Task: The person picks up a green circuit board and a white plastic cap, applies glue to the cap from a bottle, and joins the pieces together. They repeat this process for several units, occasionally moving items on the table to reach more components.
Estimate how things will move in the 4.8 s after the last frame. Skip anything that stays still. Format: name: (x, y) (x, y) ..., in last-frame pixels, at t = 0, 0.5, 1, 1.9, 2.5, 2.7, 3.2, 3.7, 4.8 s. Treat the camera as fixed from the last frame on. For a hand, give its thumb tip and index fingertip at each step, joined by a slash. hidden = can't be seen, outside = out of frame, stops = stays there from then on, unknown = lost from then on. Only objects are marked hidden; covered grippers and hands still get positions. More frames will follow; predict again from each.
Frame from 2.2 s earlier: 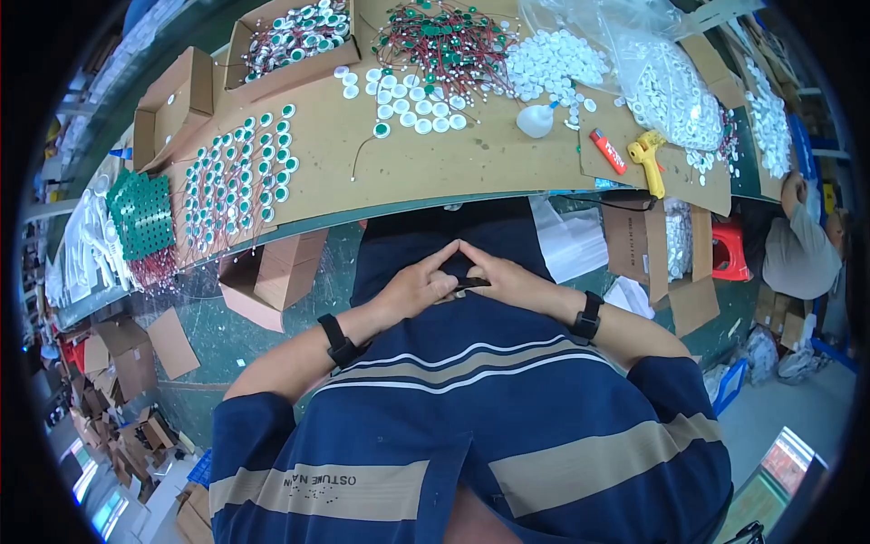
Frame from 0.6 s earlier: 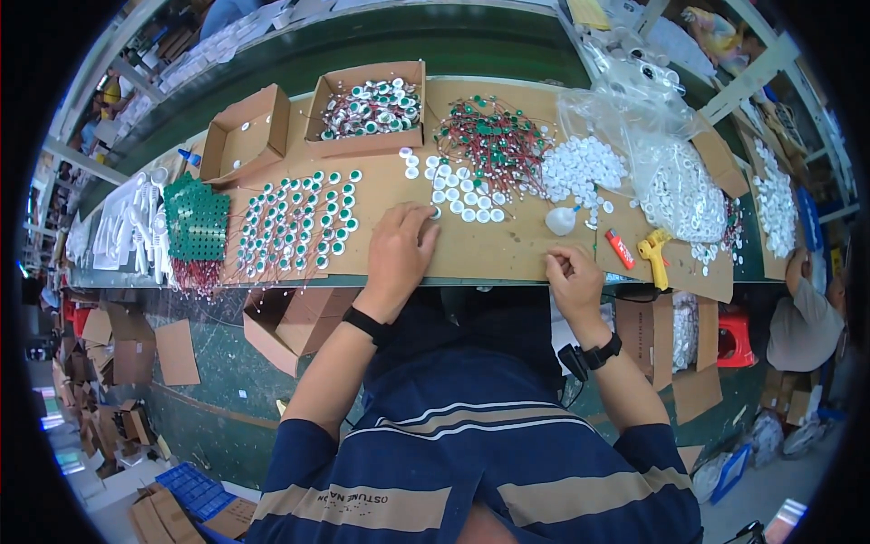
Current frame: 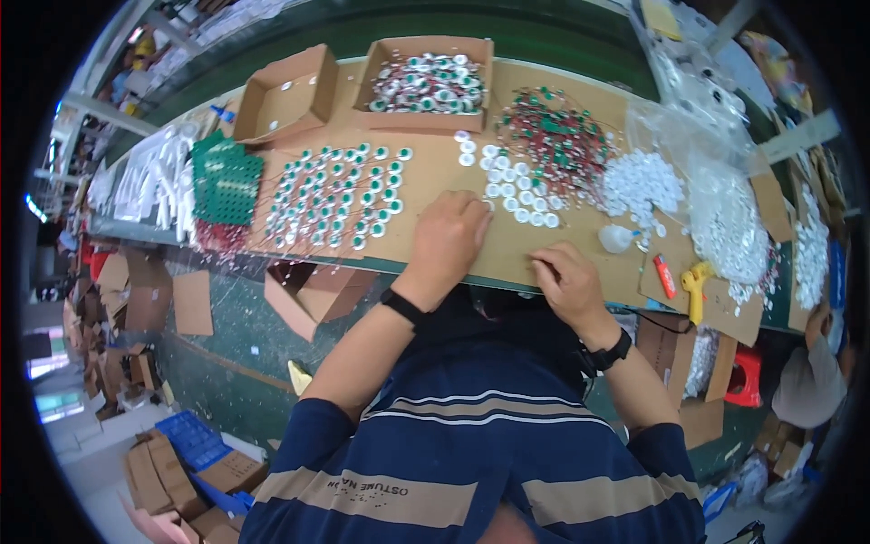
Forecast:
white cap with green board and wire fitted: (488, 207) (510, 220) (438, 229) (317, 217) stops
green round circuit board with wire: hidden hidden hidden hidden (446, 193) (454, 191) (466, 209) (480, 231) (488, 223)
white round plastic cap: (522, 215) (522, 215) (522, 215) (522, 215) (522, 215) (522, 215) (522, 215) (430, 208) (435, 202)
left hand: (487, 219)/(485, 210) (508, 229)/(505, 223) (442, 238)/(438, 236) (404, 248)/(401, 236) (419, 247)/(417, 235) (427, 244)/(426, 232) (434, 233)/(434, 209) (428, 223)/(424, 198) (433, 215)/(436, 189)
right hand: (537, 262)/(535, 254) (563, 272)/(562, 264) (561, 272)/(560, 265) (436, 260)/(433, 250) (447, 202)/(447, 187) (456, 198)/(456, 185) (480, 204)/(477, 190) (484, 237)/(480, 225) (492, 224)/(491, 213)

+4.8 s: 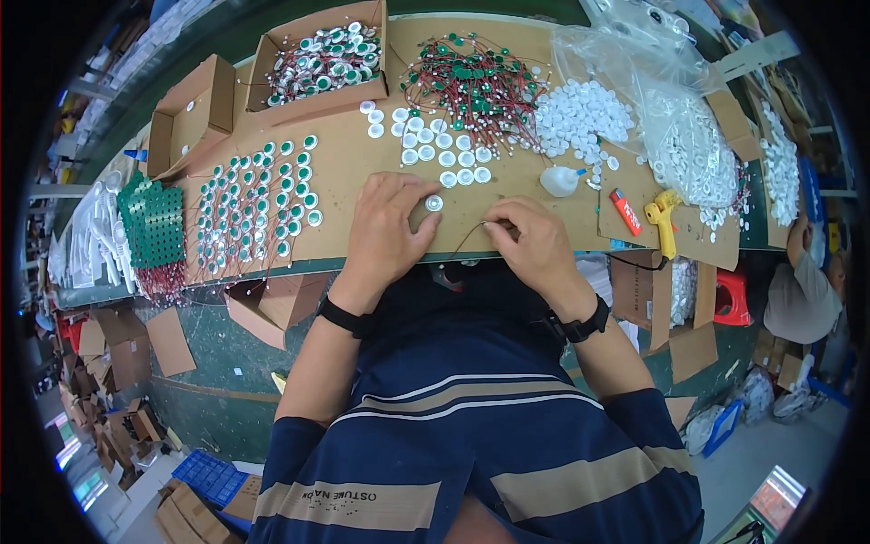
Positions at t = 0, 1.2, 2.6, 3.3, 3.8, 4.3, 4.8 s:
green round circuit board with wire: (487, 223) (499, 226) (457, 247) (450, 210) stops
left hand: (432, 216)/(434, 189) (434, 219)/(430, 207) (445, 255)/(442, 248) (435, 228)/(431, 202) (436, 225)/(431, 209) stops
right hand: (491, 224)/(490, 213) (503, 230)/(500, 220) (464, 256)/(456, 241) (461, 217)/(452, 202) stops

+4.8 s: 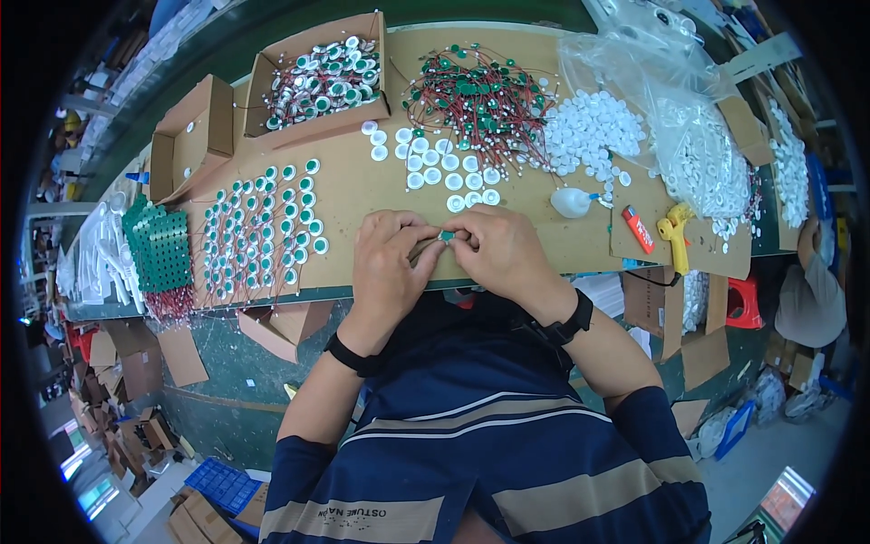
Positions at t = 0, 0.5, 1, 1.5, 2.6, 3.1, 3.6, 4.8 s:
green round circuit board with wire: (446, 235) (441, 236) (415, 228) stops
white round plastic cap: (446, 237) (442, 236) (419, 229) stops
left hand: (436, 248)/(430, 234) (430, 241)/(426, 229) (406, 238)/(403, 224) stops
right hand: (458, 240)/(448, 229) (450, 241)/(445, 232) (423, 240)/(429, 237) (419, 238)/(424, 232) (420, 235)/(427, 233) stops

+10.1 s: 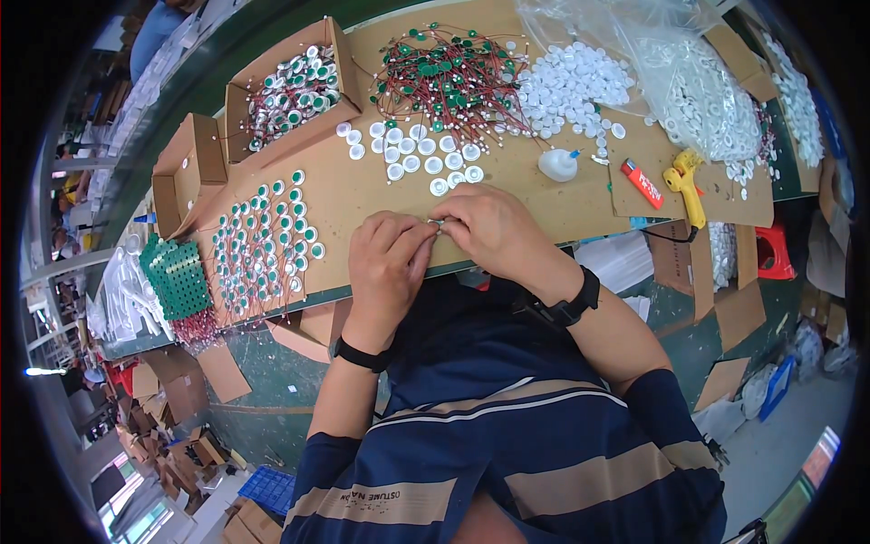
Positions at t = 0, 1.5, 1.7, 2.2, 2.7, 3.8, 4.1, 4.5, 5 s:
white glue bottle with blue nozzle: (557, 165) (553, 169) (552, 173) (528, 185) (511, 193) (509, 194) (510, 194) (512, 199) (508, 202)
right hand: (448, 226)/(441, 218) (546, 184)/(559, 150) (544, 186)/(540, 155) (527, 188)/(524, 164) (506, 194)/(507, 177) (503, 195)/(505, 178) (504, 196)/(506, 178) (507, 198)/(507, 184) (503, 203)/(505, 188)

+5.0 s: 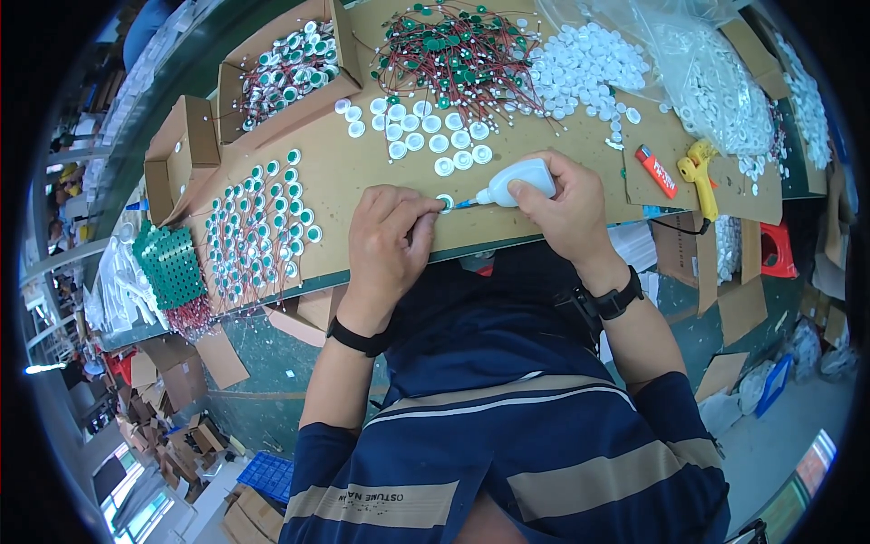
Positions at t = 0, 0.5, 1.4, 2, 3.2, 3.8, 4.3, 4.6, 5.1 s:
green round circuit board with wire: (444, 204) (445, 202) (358, 248) (317, 249) (323, 252) (297, 269) stops
white round plastic cap: (446, 204) (445, 202) (358, 248) (317, 249) (323, 252) (297, 269) stops
white glue bottle with blue nozzle: (518, 184) (527, 182) (564, 173) (587, 165) (574, 159) stops
left hand: (425, 216)/(436, 205) (425, 215)/(434, 203) (349, 265)/(355, 250) (311, 266)/(312, 252) (322, 272)/(316, 247) (357, 273)/(376, 254) (383, 283)/(402, 262) (392, 272)/(411, 254) (397, 258)/(422, 244)
right hand: (511, 185)/(513, 169) (523, 183)/(519, 165) (585, 175)/(570, 146) (587, 176)/(580, 142) (598, 207)/(622, 171) (461, 267)/(447, 260) (403, 286)/(387, 290) (405, 276)/(391, 286) (410, 270)/(399, 280)

